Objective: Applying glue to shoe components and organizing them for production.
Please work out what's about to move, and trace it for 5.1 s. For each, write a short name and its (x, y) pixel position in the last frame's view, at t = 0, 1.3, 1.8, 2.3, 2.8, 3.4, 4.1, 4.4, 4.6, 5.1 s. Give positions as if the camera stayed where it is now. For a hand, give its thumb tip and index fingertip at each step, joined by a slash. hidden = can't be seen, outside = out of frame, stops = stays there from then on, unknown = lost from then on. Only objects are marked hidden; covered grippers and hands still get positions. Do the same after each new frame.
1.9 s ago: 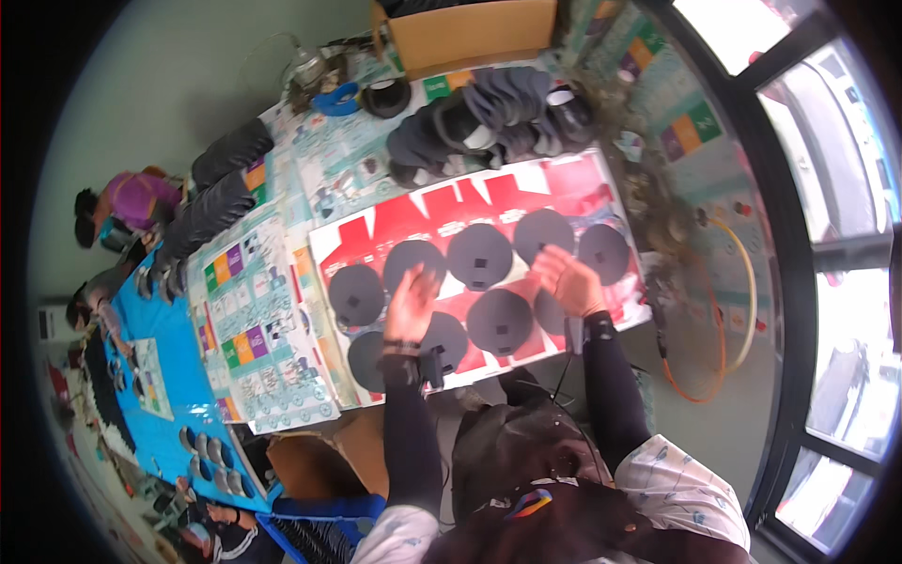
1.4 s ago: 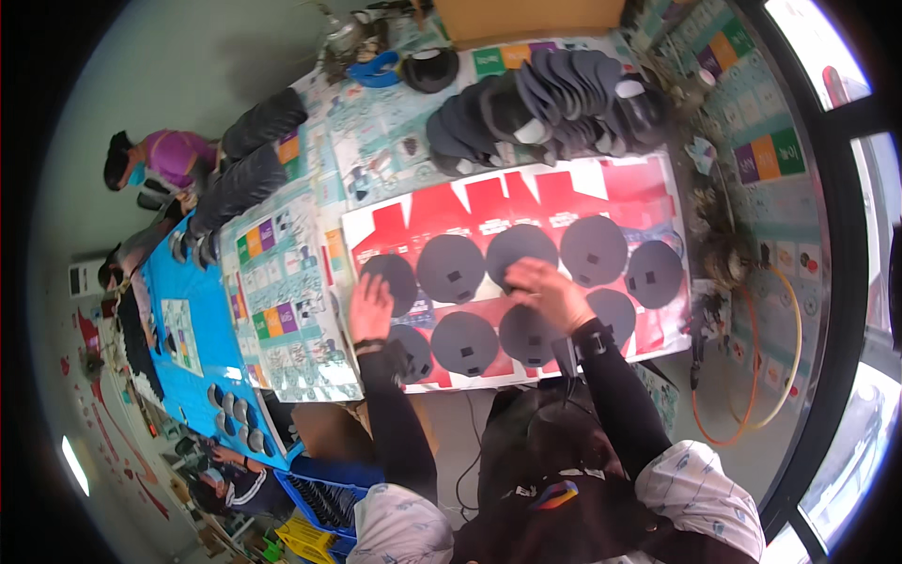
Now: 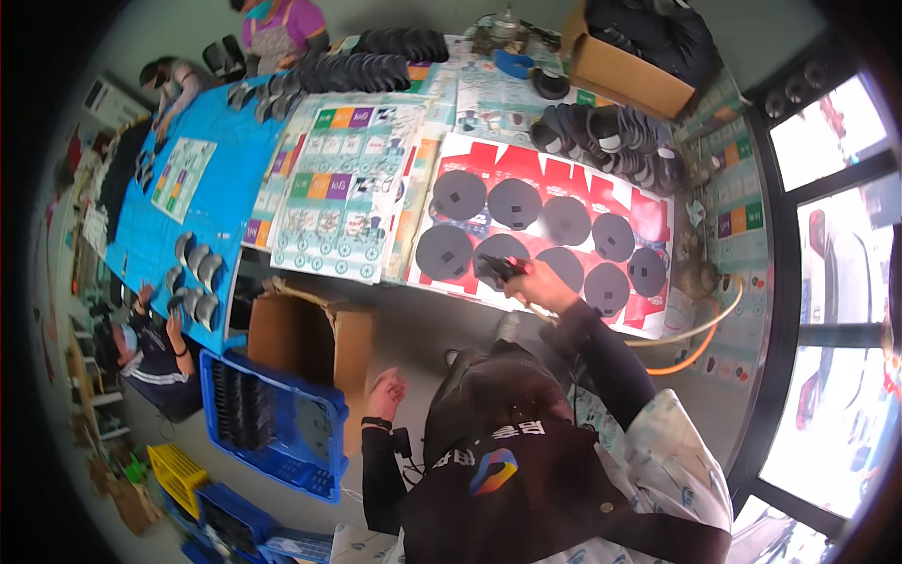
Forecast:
black and red glue spray gun with hoses: (502, 269) (487, 236) (484, 261) (478, 249) (478, 254) (488, 216) (481, 189) (499, 190) (493, 188) (490, 190)
left hand: (387, 376)/(393, 371) (336, 357)/(342, 353) (324, 332)/(331, 327) (326, 336)/(332, 333) (328, 343)/(334, 339) (331, 342)/(337, 339) (334, 353)/(338, 352) (336, 344)/(339, 344) stops
right hand: (510, 290)/(507, 282) (489, 246)/(488, 240) (482, 266)/(487, 260) (477, 255)/(478, 250) (479, 258)/(478, 255) (495, 227)/(495, 216) (482, 199)/(484, 188) (500, 194)/(499, 189) (496, 193)/(495, 188) (483, 199)/(485, 198)

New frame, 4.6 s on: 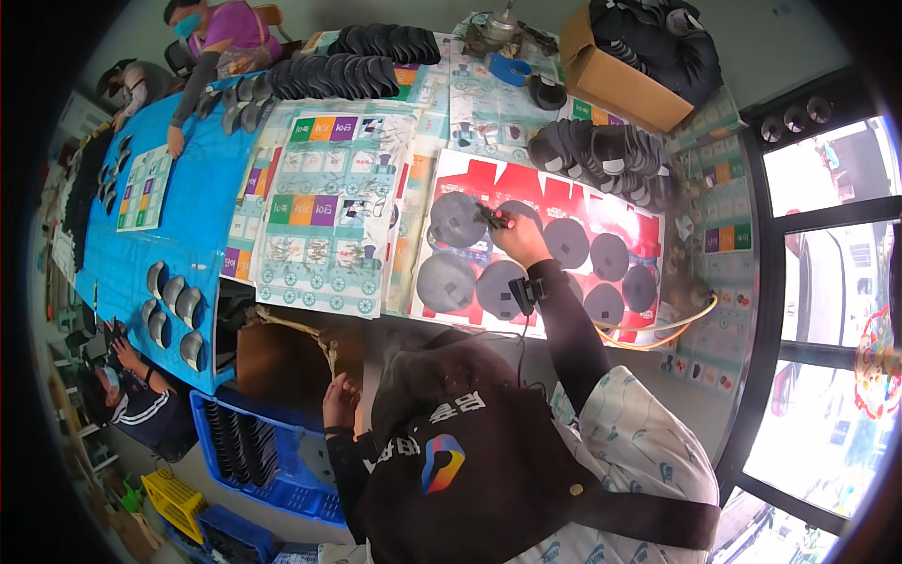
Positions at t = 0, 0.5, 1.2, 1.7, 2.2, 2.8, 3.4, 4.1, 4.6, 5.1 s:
black and red glue spray gun with hoses: (495, 219) (492, 221) (519, 229) (556, 232) (560, 235) (557, 236) (549, 262) (541, 298) (550, 309) (532, 316)
left hand: (340, 380)/(343, 377) (340, 381)/(344, 378) (347, 375)/(351, 368) (351, 350)/(356, 345) (358, 386)/(363, 388) (346, 389)/(354, 384) (348, 398)/(357, 393) (352, 371)/(356, 370) (360, 370)/(364, 370) (358, 378)/(363, 376)
right hand: (501, 227)/(498, 219) (487, 232)/(487, 230) (518, 245)/(514, 239) (559, 242)/(555, 236) (566, 239)/(562, 233) (558, 246)/(556, 241) (552, 278)/(552, 278) (543, 304)/(540, 297) (556, 316)/(553, 312) (540, 323)/(533, 314)

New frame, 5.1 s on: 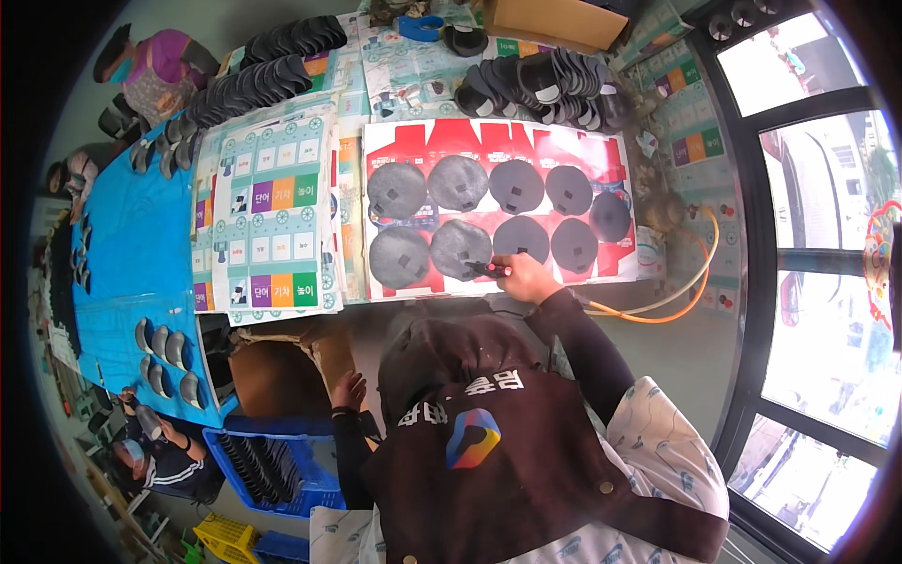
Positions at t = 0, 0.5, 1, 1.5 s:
black and red glue spray gun with hoses: (492, 269) (516, 258) (557, 251) (546, 253)
left hand: (346, 372)/(352, 369) (351, 366)/(357, 363) (351, 358)/(355, 357) (364, 351)/(366, 349)
right hand: (501, 275)/(494, 268) (528, 264)/(521, 257) (564, 263)/(561, 252) (554, 258)/(548, 250)

